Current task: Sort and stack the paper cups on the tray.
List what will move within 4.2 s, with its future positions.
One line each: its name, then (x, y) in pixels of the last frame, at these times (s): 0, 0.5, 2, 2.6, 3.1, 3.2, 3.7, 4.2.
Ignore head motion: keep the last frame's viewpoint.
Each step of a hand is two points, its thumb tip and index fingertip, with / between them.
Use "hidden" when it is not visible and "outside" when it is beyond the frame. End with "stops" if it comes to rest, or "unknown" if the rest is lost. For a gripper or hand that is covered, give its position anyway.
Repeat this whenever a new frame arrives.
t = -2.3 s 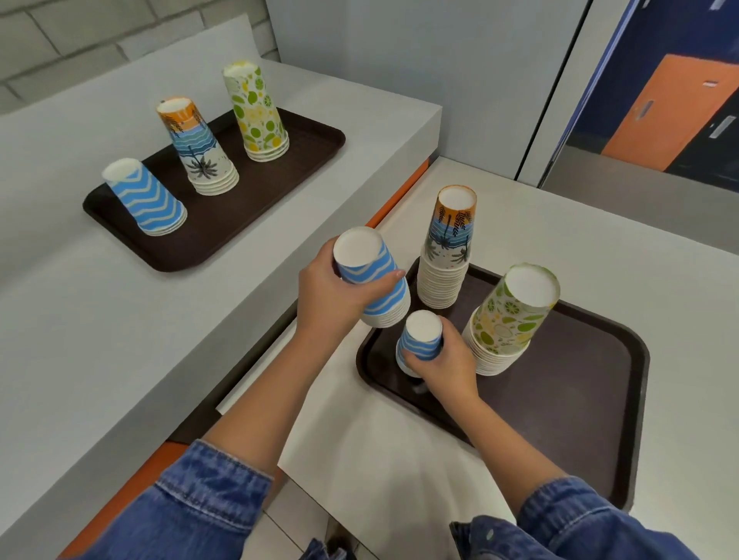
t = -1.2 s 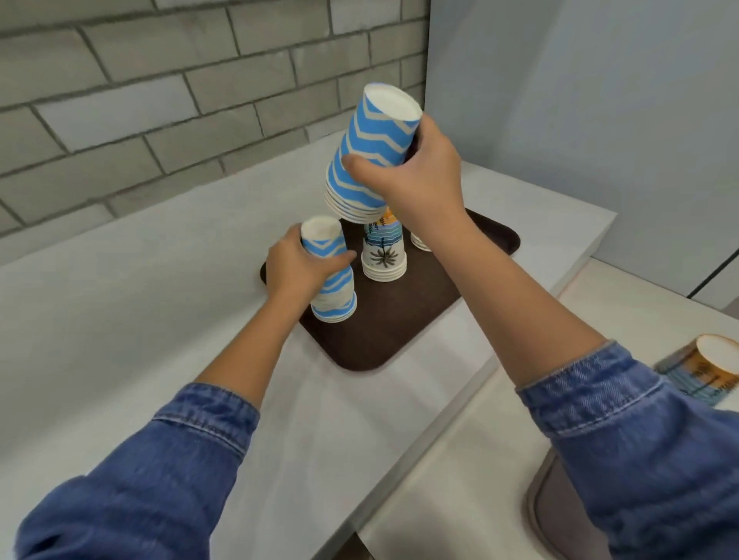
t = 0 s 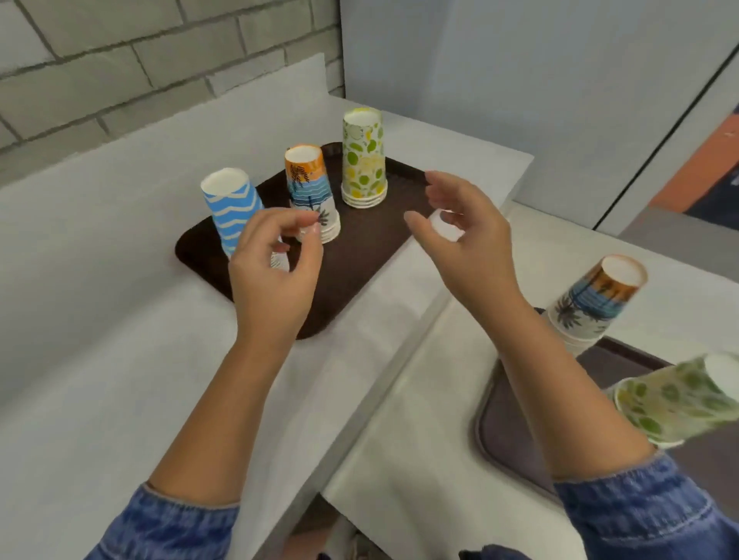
palm beach paper cup stack: (597, 298) (597, 298) (614, 279) (586, 236) (542, 231) (530, 225) (514, 223) (415, 147)
palm beach paper cup stack: hidden hidden (597, 364) (609, 347) (625, 334) (632, 327) (681, 311) (674, 216)
left hand: (310, 227)/(311, 215) (665, 318)/(608, 250) (667, 300)/(619, 253) (644, 247)/(591, 210) (603, 238)/(539, 205) (589, 231)/(532, 198) (574, 217)/(517, 193) (489, 132)/(414, 114)
right hand: (409, 216)/(426, 176) outside (554, 367)/(595, 318) (563, 351)/(593, 320) (574, 338)/(607, 312) (581, 331)/(612, 303) (614, 310)/(658, 281) (597, 219)/(627, 177)

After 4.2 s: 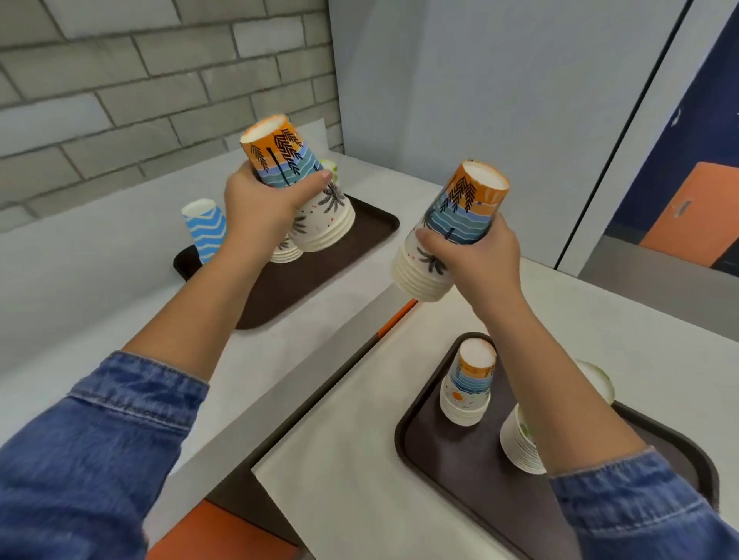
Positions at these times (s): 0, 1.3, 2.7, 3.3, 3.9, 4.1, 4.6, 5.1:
palm beach paper cup stack: (297, 182) (267, 205) hidden hidden hidden hidden hidden hidden
palm beach paper cup stack: (453, 230) (251, 119) (262, 188) stops
sunny beach paper cup stack: (470, 378) (470, 378) (470, 378) (471, 364) (461, 310) (457, 308) (428, 275) (376, 216)
palm beach paper cup stack: hidden hidden hidden hidden (463, 389) (462, 389) (467, 379) (465, 314)
left hand: (328, 172)/(295, 162) (301, 215)/(245, 203) (456, 374)/(452, 317) (492, 378)/(482, 334) (480, 320)/(461, 282) (476, 314)/(455, 279) (447, 279)/(424, 251) (394, 216)/(371, 192)
right hand: (416, 232)/(454, 206) (239, 132)/(269, 115) (460, 269)/(469, 252) (502, 370)/(530, 356) (430, 387)/(473, 360) (440, 383)/(473, 360) (443, 378)/(479, 353) (434, 310)/(471, 290)

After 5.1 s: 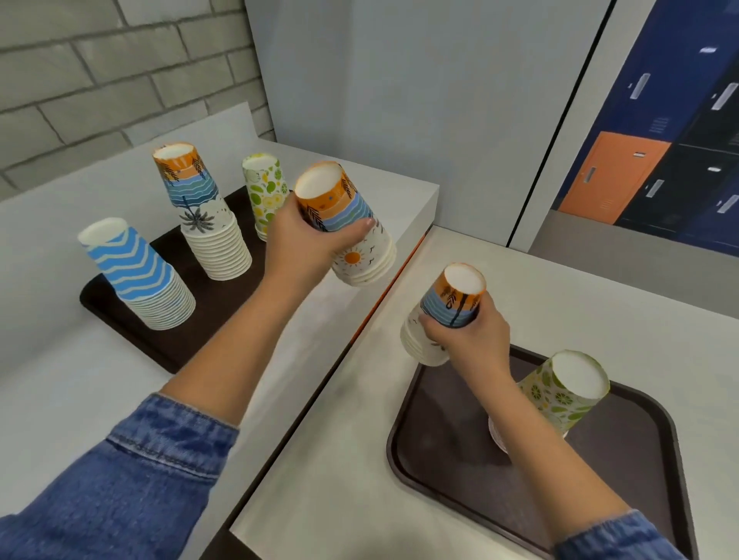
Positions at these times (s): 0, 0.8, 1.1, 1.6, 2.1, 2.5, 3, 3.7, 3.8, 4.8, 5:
sunny beach paper cup stack: (344, 222) (150, 127) (174, 173) hidden hidden hidden hidden hidden hidden hidden hidden
palm beach paper cup stack: (445, 313) (219, 43) (153, 12) (183, 152) (172, 155) stops
green citrus paper cup stack: (563, 393) (563, 393) (563, 393) (563, 393) (563, 393) (563, 393) (571, 392) (594, 358) (596, 350) (557, 301) (543, 291)
green citrus paper cup stack: hidden hidden hidden hidden hidden hidden hidden (545, 422) (545, 422) (556, 394) (562, 389)
left hand: (369, 222)/(335, 193) (180, 127)/(156, 101) (198, 188)/(189, 161) (144, 187)/(116, 138) (240, 136)/(232, 109) (532, 383)/(513, 311) (596, 422)/(561, 356) (617, 379)/(573, 317) (617, 369)/(570, 307) (581, 309)/(521, 257) (568, 296)/(504, 250)
right hand: (420, 318)/(452, 290) (167, 42)/(200, 11) (88, 17)/outside (138, 172)/(172, 139) (298, 182)/(337, 135) (617, 292)/(621, 271) (621, 424)/(614, 388) (551, 442)/(579, 377) (540, 441)/(564, 373) (529, 411)/(559, 369) (533, 405)/(564, 363)

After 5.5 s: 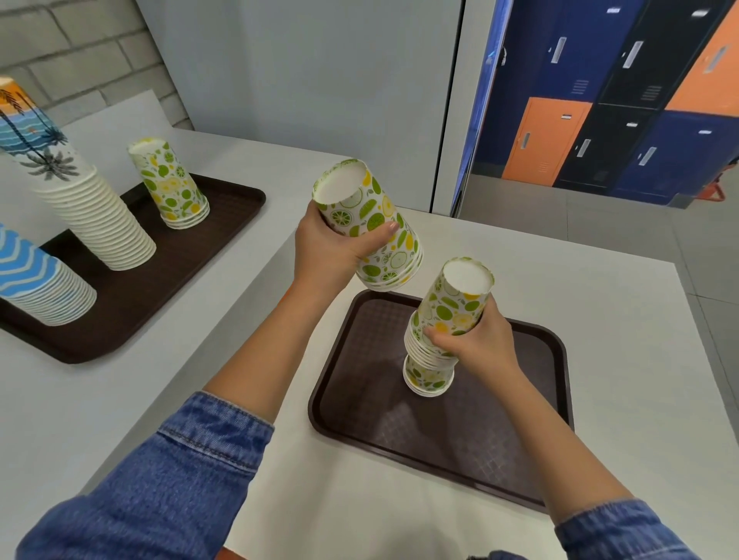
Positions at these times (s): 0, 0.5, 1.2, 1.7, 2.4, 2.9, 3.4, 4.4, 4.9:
green citrus paper cup stack: (368, 224) (345, 221) (210, 151) (111, 72) (150, 155) hidden hidden hidden hidden
green citrus paper cup stack: (449, 313) (456, 288) (365, 182) (231, 71) (129, 31) (151, 146) stops
green citrus paper cup stack: (428, 376) (428, 376) (428, 376) (428, 376) (428, 376) (428, 376) (428, 376) (424, 356) (430, 358)
left hand: (394, 228)/(349, 198) (374, 221)/(329, 198) (241, 142)/(201, 131) (150, 69)/(100, 57) (193, 156)/(124, 154) (213, 211)/(142, 199) (234, 235)/(233, 223) (331, 361)/(334, 350) (335, 357)/(324, 339)
right hand: (425, 330)/(457, 295) (428, 306)/(463, 270) (339, 192)/(371, 170) (206, 74)/(246, 65) (103, 48)/(147, 24) (134, 169)/(166, 139) (213, 172)/(243, 134) (405, 375)/(432, 325) (410, 366)/(436, 327)

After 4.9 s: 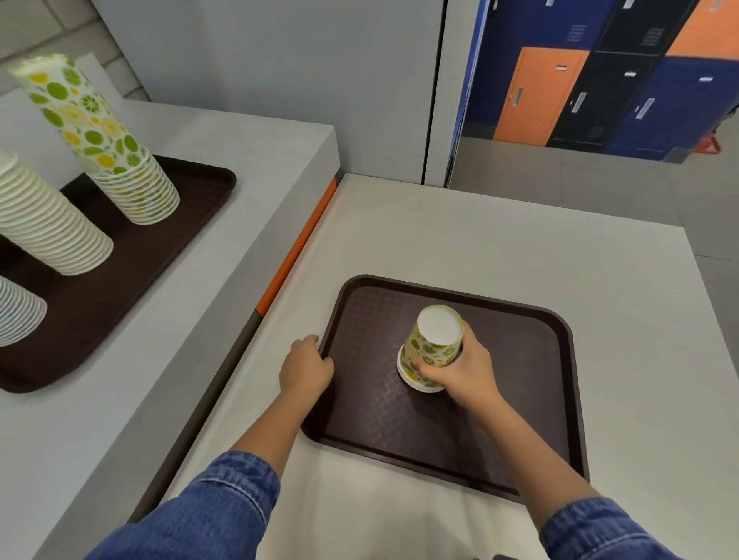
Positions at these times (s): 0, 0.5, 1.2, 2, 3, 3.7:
green citrus paper cup stack: (431, 349) (357, 232) outside (80, 105) outside outside
left hand: (329, 354)/(315, 334) (213, 260)/(212, 247) (144, 280)/(139, 267) (143, 277)/(142, 271) outside outside
right hand: (411, 363)/(438, 318) (326, 244)/(359, 203) outside (34, 122)/(72, 86) outside outside

